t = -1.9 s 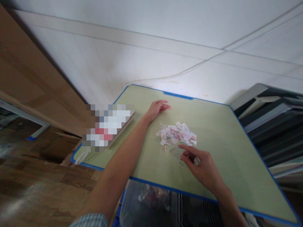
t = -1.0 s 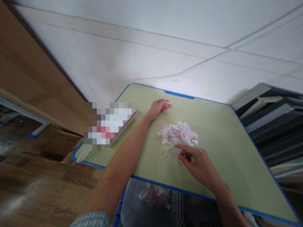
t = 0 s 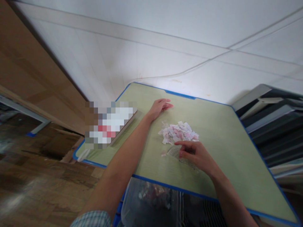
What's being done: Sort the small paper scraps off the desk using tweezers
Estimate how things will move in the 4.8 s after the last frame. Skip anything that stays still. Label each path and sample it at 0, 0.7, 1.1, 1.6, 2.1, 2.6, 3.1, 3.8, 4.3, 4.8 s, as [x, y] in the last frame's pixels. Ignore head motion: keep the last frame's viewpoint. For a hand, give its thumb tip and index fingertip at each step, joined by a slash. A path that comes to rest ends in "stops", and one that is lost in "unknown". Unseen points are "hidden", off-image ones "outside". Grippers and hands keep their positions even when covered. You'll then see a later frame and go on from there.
clear plastic protractor: [178, 154] [178, 155] [177, 155] [178, 147] [201, 163] [230, 196] [229, 194] [200, 160] [180, 146] [183, 150]
pink paper scrap: [164, 154] [164, 154] [164, 154] [164, 154] [164, 154] [164, 154] [164, 154] [164, 154] [170, 150] [171, 151]
small white paper scrap: hidden hidden hidden hidden [190, 162] [219, 195] [223, 199] hidden hidden hidden
right hand: [178, 152]/[172, 146] [177, 153]/[171, 147] [178, 152]/[171, 146] [190, 150]/[177, 146] [207, 160]/[196, 156] [237, 192]/[221, 189] [231, 192]/[219, 186] [203, 161]/[194, 155] [184, 146]/[174, 144] [188, 149]/[178, 146]

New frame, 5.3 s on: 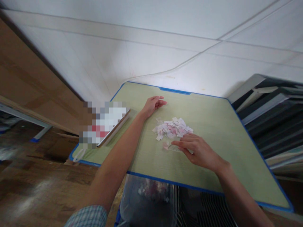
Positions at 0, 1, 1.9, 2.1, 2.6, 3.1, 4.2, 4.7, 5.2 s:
clear plastic protractor: [174, 146] [224, 190] [185, 149] [178, 142] [176, 144] [169, 151] [159, 174] [190, 138] [181, 141]
pink paper scrap: [166, 146] [165, 147] [165, 147] [165, 147] [165, 147] [159, 165] hidden hidden hidden
right hand: [180, 146]/[170, 145] [227, 190]/[216, 188] [188, 149]/[180, 145] [181, 142]/[173, 138] [181, 145]/[173, 140] [173, 151]/[166, 146] [161, 177]/[153, 166] [186, 137]/[182, 134] [183, 139]/[176, 138]

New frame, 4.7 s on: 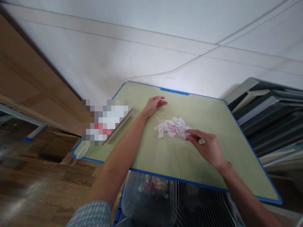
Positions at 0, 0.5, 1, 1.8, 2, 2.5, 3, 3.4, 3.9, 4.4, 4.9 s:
clear plastic protractor: [189, 136] [181, 139] [183, 148] [200, 168] [198, 156] [213, 181] [198, 138] [196, 147] [197, 144] [196, 149] [199, 156]
clump of white paper scraps: hidden [170, 143] [169, 156] [198, 177] [198, 178] hidden hidden hidden hidden hidden hidden
white paper scrap: hidden hidden hidden hidden hidden hidden hidden [187, 150] [186, 152] [188, 154] [190, 159]
right hand: [186, 135]/[182, 133] [183, 137]/[177, 136] [182, 144]/[177, 144] [198, 164]/[194, 165] [202, 156]/[197, 155] [213, 178]/[205, 175] [199, 137]/[194, 135] [201, 143]/[195, 140] [202, 142]/[196, 141] [201, 147]/[195, 145] [203, 153]/[196, 152]

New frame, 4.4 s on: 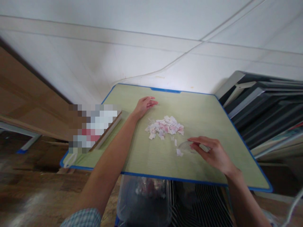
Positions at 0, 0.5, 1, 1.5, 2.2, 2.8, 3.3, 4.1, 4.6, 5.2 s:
clear plastic protractor: [187, 146] [190, 153] [193, 157] [183, 150] [191, 166] [205, 174] [175, 151] [200, 169] [197, 141] [194, 147]
white paper scrap: [179, 153] [182, 158] [186, 161] [183, 159] [184, 172] hidden hidden hidden hidden hidden
narrow white paper strip: [176, 143] [176, 143] [176, 143] [176, 143] [176, 143] [176, 143] [176, 143] [192, 176] hidden hidden
right hand: [192, 144]/[186, 143] [193, 150]/[187, 149] [195, 154]/[189, 152] [187, 149]/[181, 147] [194, 164]/[188, 164] [210, 172]/[205, 170] [180, 150]/[176, 149] [203, 166]/[197, 165] [201, 141]/[195, 140] [197, 142]/[191, 142]

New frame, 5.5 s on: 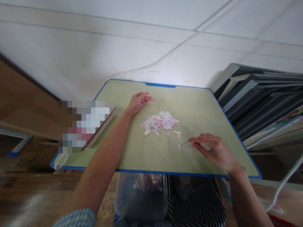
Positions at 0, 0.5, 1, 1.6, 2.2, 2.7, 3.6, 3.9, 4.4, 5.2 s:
clear plastic protractor: [189, 146] [190, 149] [203, 168] [204, 168] [200, 163] [202, 171] [202, 169] [192, 162] [164, 158] [155, 161]
small white paper scrap: [179, 147] [180, 149] [193, 169] [194, 172] [189, 165] [191, 172] hidden hidden hidden hidden
right hand: [194, 141]/[188, 140] [194, 147]/[188, 146] [205, 160]/[199, 161] [207, 162]/[202, 163] [205, 162]/[198, 161] [207, 168]/[200, 169] [208, 166]/[201, 167] [194, 159]/[190, 160] [166, 152]/[162, 153] [158, 157]/[152, 156]

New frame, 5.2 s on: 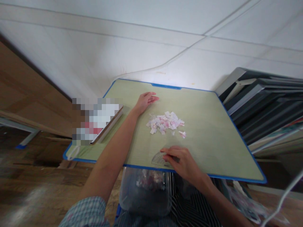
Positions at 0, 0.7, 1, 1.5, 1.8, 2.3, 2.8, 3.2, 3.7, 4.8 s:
clear plastic protractor: [160, 158] [174, 155] [193, 140] [195, 139] [196, 136] [196, 138] [197, 142] [191, 137] [192, 139] [203, 149]
pink and white paper scrap: [183, 135] [183, 135] [182, 137] [183, 138] [185, 147] [185, 147] [189, 142] [188, 142] [188, 145] [197, 153]
cream and pink paper scrap: hidden hidden [181, 133] [181, 133] [182, 134] [180, 144] [180, 144] [180, 139] stops
right hand: [163, 155]/[158, 153] [179, 150]/[173, 148] [198, 136]/[193, 134] [200, 138]/[194, 137] [201, 135]/[196, 133] [200, 136]/[194, 134] [201, 140]/[195, 138] [196, 136]/[191, 133] [198, 137]/[192, 135] [206, 146]/[200, 146]

